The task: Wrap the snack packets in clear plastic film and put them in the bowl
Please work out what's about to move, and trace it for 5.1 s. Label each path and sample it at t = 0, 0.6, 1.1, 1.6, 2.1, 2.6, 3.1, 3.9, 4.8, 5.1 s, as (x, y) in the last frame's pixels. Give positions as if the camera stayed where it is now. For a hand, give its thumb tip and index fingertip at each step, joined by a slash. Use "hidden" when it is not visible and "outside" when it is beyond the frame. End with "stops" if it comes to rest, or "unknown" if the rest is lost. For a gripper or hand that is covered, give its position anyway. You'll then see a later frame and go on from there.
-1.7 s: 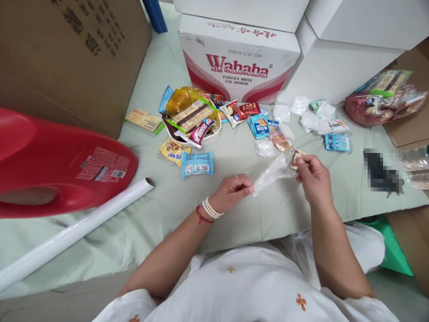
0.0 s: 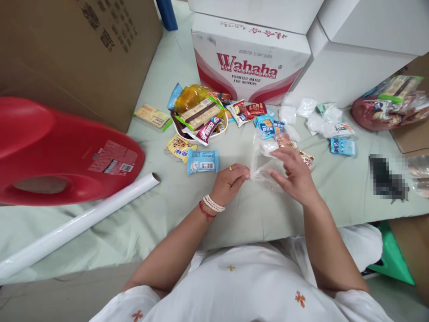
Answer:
clear plastic film sheet: (264, 165) (252, 182) (251, 182) (251, 186) (258, 172) (253, 191) (268, 182) (256, 185) (263, 184) (261, 191)
left hand: (249, 175)/(250, 180) (247, 171)/(238, 166) (241, 171)/(235, 161) (256, 178)/(253, 181) (232, 170)/(228, 172) (239, 183)/(236, 180) (233, 164)/(239, 173) (235, 195)/(241, 184) (239, 200)/(243, 185) (239, 203)/(243, 187)
right hand: (268, 171)/(267, 165) (263, 171)/(264, 176) (265, 178)/(264, 178) (254, 183)/(255, 185) (283, 179)/(284, 183) (262, 179)/(261, 178) (294, 162)/(288, 172) (383, 126)/(382, 128) (311, 134)/(304, 136) (233, 139)/(224, 133)

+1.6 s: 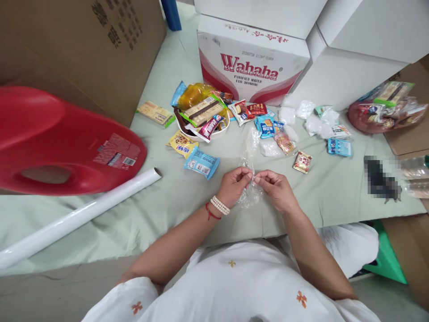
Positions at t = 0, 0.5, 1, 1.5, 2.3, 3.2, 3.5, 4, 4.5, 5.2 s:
clear plastic film sheet: (251, 182) (259, 169) (253, 187) (267, 179) (256, 182) (263, 181) (261, 188) (258, 182) (258, 184) (260, 181)
white square bowl: (202, 118) (202, 118) (202, 118) (202, 118) (202, 118) (202, 118) (202, 118) (222, 112) (218, 84) (334, 176)
left hand: (256, 174)/(253, 178) (234, 166)/(229, 168) (240, 178)/(237, 176) (234, 160)/(239, 170) (235, 191)/(241, 181) (239, 196)/(243, 182) (239, 199)/(243, 184) stops
right hand: (255, 179)/(255, 181) (283, 176)/(283, 180) (262, 176)/(261, 175) (293, 159)/(287, 170) (379, 128)/(378, 130) (310, 133)/(303, 135) (235, 136)/(226, 130) (244, 124)/(246, 129) (277, 99)/(269, 108) (394, 169)/(386, 160)

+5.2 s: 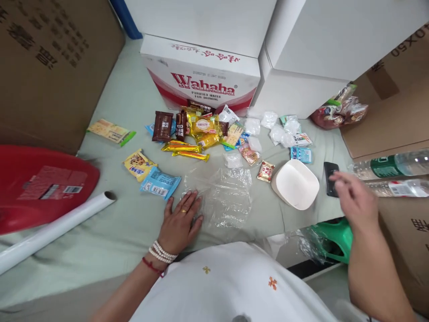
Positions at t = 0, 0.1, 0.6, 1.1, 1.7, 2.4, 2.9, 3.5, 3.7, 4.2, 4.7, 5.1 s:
small blue snack packet in film: (301, 155) (301, 155) (302, 157) (286, 187) (285, 188) (285, 188) (285, 188) (285, 188) (285, 188) (285, 188) hidden hidden
white square bowl: (296, 184) (296, 184) (296, 184) (296, 184) (296, 184) (296, 184) (296, 184) (296, 184) (296, 184) (293, 182) (309, 144) (304, 135)
white printed snack packet: (302, 140) (302, 140) (302, 140) (302, 140) (300, 139) (285, 177) (295, 180) (295, 180) hidden hidden hidden hidden
mint green snack packet: (291, 124) (291, 124) (291, 124) (291, 124) (291, 124) (291, 124) (291, 124) (324, 125) (300, 173) (302, 135) stops
right hand: (332, 180)/(328, 171) (329, 156)/(323, 152) (302, 155)/(307, 153) (289, 187)/(292, 187) (298, 140)/(303, 135) (291, 178)/(282, 172) (301, 119)/(299, 127) (326, 128)/(329, 121) (304, 172)/(301, 169) (287, 204)/(282, 195) (304, 153)/(301, 153) (262, 152)/(258, 152)

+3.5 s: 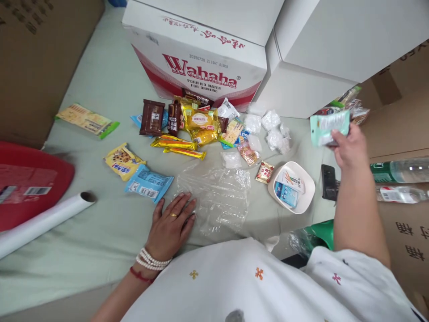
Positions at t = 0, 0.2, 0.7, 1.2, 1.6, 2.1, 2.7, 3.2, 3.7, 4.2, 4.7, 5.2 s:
clear plastic film sheet: (219, 199) (219, 198) (219, 198) (219, 198) (224, 195) (224, 200) (221, 202) (223, 203) (224, 211) (252, 208) (254, 221) (257, 221)
white square bowl: (292, 187) (292, 187) (292, 186) (310, 146) (307, 136) stops
mint green snack packet: (330, 128) (300, 176) (306, 135) stops
green-edged cracker packet: (232, 132) (232, 132) (232, 132) (232, 132) (232, 132) (233, 132) (189, 155) (216, 155) (228, 197) (235, 195) (234, 249) (243, 268)
left hand: (191, 216)/(198, 201) (191, 216)/(198, 202) (191, 216)/(198, 202) (192, 216)/(198, 202) (196, 222)/(203, 207) (196, 223)/(202, 208) (196, 223)/(202, 208) (195, 223)/(201, 207) (196, 235)/(200, 212) (202, 233)/(210, 220) (228, 203)/(234, 208) (232, 211)/(227, 193)
right hand: (331, 132)/(335, 124) (306, 176)/(301, 172) (285, 208)/(281, 198) (305, 155)/(301, 155) (263, 153)/(258, 152) (228, 133)/(237, 132) (204, 154)/(201, 149) (231, 155)/(229, 152) (236, 193)/(234, 193) (241, 189)/(236, 187) (226, 233)/(227, 235) (229, 254)/(237, 252)

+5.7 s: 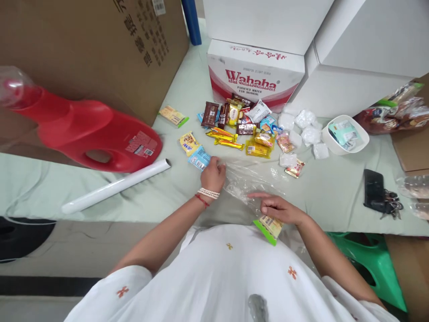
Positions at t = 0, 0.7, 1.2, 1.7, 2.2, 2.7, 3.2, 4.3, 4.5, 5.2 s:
clear plastic film sheet: (253, 183) (256, 198) (249, 191) (241, 198) (249, 190) (254, 191) (259, 194) (241, 195) stops
green-edged cracker packet: (269, 227) (254, 184) (247, 183) (242, 183) (242, 183) (248, 189) (252, 186) (245, 189) (241, 189) (244, 187)
green-edged cracker packet: (174, 115) (174, 115) (174, 115) (170, 114) (243, 157) (248, 187) (251, 183) (246, 188) (241, 187) (244, 185)
left hand: (223, 165)/(222, 162) (229, 204)/(237, 191) (229, 193)/(232, 181) (226, 198)/(231, 180) (224, 196)/(232, 179) (239, 191)/(234, 194) (247, 194)/(238, 190) (220, 203)/(215, 210) (217, 200)/(212, 213) (209, 200)/(207, 208)
right hand: (262, 211)/(269, 220) (263, 176)/(262, 181) (257, 178)/(258, 183) (168, 120)/(180, 112) (244, 165)/(243, 150) (256, 194)/(255, 182) (257, 194)/(258, 182) (249, 197)/(247, 181) (245, 198)/(246, 185) (251, 195)/(251, 186)

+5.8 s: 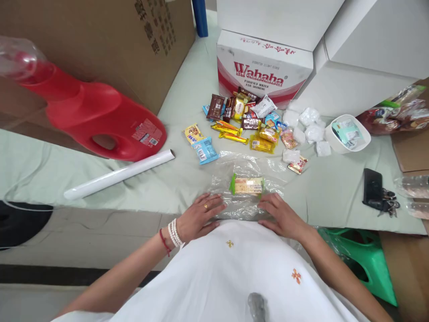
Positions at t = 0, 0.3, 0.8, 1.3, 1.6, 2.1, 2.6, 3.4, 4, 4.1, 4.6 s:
clear plastic film sheet: (247, 183) (248, 184) (247, 173) (249, 175) (247, 182) (251, 183) (249, 184) (259, 183) (248, 183) (247, 183) (258, 184)
green-edged cracker packet: (247, 186) (247, 186) (247, 186) (250, 184) (252, 186) (246, 186) (247, 187) (254, 186) (247, 186) (247, 186) (255, 189)
green-edged cracker packet: (247, 184) (247, 184) (247, 184) (250, 183) (252, 185) (246, 185) (247, 186) (254, 185) (247, 185) (246, 185) (256, 188)
left hand: (217, 225)/(226, 213) (216, 201)/(218, 205) (210, 164)/(211, 158) (239, 187)/(249, 181) (241, 188)/(250, 183) (231, 167)/(229, 159) (216, 180)/(215, 172) (248, 181)/(245, 181) (246, 184)/(241, 184) (246, 184)/(241, 186) (261, 176)/(253, 183)
right hand: (261, 218)/(255, 206) (271, 212)/(266, 215) (270, 182)/(271, 186) (254, 164)/(253, 155) (253, 177)/(245, 178) (257, 193)/(241, 189) (255, 197)/(242, 193) (269, 182)/(271, 173) (252, 190)/(247, 193) (247, 193)/(242, 187) (259, 197)/(253, 184)

